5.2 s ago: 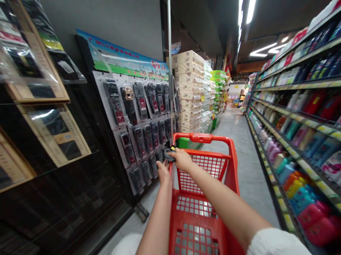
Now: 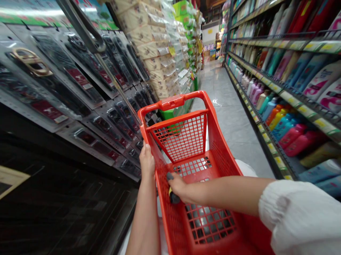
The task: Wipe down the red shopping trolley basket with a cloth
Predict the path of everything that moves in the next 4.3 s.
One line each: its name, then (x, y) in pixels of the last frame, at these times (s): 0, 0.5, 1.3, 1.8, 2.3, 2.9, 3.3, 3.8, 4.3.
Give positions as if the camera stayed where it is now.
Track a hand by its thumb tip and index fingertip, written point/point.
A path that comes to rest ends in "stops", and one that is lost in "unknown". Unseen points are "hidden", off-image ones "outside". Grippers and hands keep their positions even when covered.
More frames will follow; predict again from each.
grey and yellow cloth: hidden (167, 181) (185, 111) (153, 124) (191, 125) (194, 126) (161, 134) (170, 154) (193, 125)
red shopping trolley: hidden (193, 168) (188, 166) (186, 166) stops

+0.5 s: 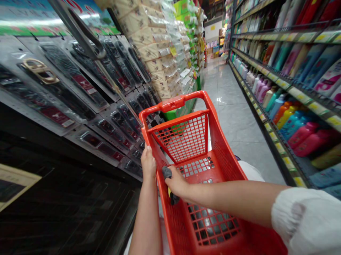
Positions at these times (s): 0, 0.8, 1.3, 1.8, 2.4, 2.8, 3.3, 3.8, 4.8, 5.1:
grey and yellow cloth: (169, 183) (186, 113) (155, 127) (192, 127) (195, 128) (163, 136) (173, 155) (195, 127) (196, 150) (193, 133)
red shopping trolley: (195, 170) (189, 168) (187, 168) (187, 168) (189, 166) (186, 166) stops
left hand: (149, 144)/(151, 140) (157, 150)/(146, 137) (154, 151)/(143, 137) stops
right hand: (166, 180)/(163, 172) (188, 118)/(184, 116) (158, 134)/(153, 132) (190, 128)/(195, 122) (195, 134)/(195, 124) (164, 144)/(157, 142) (172, 162)/(170, 163) (194, 132)/(188, 126) (195, 147)/(195, 140) (192, 130)/(196, 124)

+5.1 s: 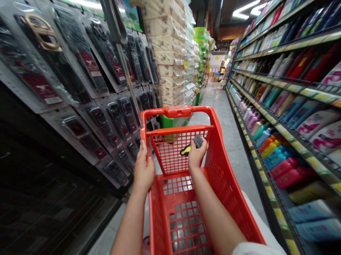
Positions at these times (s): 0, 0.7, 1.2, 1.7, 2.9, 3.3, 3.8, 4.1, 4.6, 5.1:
grey and yellow cloth: (194, 145) (180, 163) (169, 150) (154, 138) (162, 180) (159, 189) (194, 179) (171, 180) (200, 171) (200, 179)
red shopping trolley: (183, 180) (183, 181) (185, 183) (184, 183) (185, 183) (182, 184) (183, 187) (182, 183) (184, 182) (185, 181)
right hand: (194, 142)/(199, 137) (181, 169)/(177, 163) (174, 157)/(168, 150) (156, 146)/(150, 140) (165, 181)/(163, 182) (163, 194)/(158, 186) (197, 178)/(192, 175) (171, 183)/(166, 179) (198, 175)/(197, 174) (200, 172)/(200, 171)

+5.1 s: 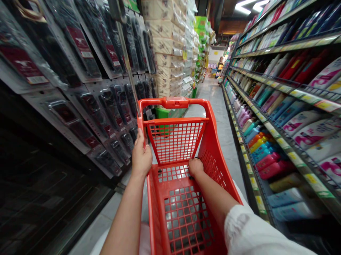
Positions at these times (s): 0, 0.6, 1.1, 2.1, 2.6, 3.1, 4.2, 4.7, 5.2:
grey and yellow cloth: (192, 170) (163, 191) (182, 180) (167, 199) (158, 202) (142, 136) outside outside outside
red shopping trolley: (179, 170) (180, 173) (179, 175) (180, 178) (179, 177) (177, 176) hidden (186, 177) (186, 177)
left hand: (148, 146)/(141, 127) (148, 145)/(141, 128) (147, 148)/(140, 128) (147, 148)/(140, 127) (147, 144)/(134, 129) (118, 141)/(136, 131) unknown
right hand: (193, 164)/(193, 163) (167, 192)/(165, 186) (185, 179)/(183, 176) (168, 212)/(164, 208) (156, 196)/(153, 189) (139, 138)/(136, 133) outside outside outside

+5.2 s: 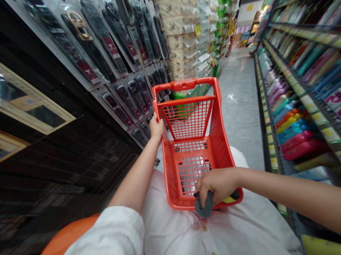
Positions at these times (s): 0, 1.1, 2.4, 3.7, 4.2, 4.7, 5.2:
grey and yellow cloth: (205, 203) (167, 151) (172, 163) (177, 184) (185, 187) (195, 192) (207, 197)
right hand: (212, 207)/(205, 217) (167, 160)/(163, 149) (174, 168)/(171, 162) (185, 189)/(181, 189) unknown

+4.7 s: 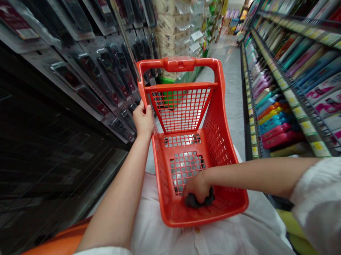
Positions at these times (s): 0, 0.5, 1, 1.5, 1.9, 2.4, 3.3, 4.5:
grey and yellow cloth: (192, 192) (207, 198) (212, 181) (204, 160) (198, 156) (211, 103) (199, 88) (214, 156)
red shopping trolley: (185, 140) (185, 140) (189, 138) (190, 133) (186, 131) (188, 132) (185, 131) (185, 136)
left hand: (150, 106)/(153, 101) (150, 106)/(153, 100) (153, 105)/(152, 98) (154, 107)/(144, 97) (153, 107)/(140, 97) (164, 110)/(170, 95) (172, 116)/(169, 119) (173, 119)/(170, 123)

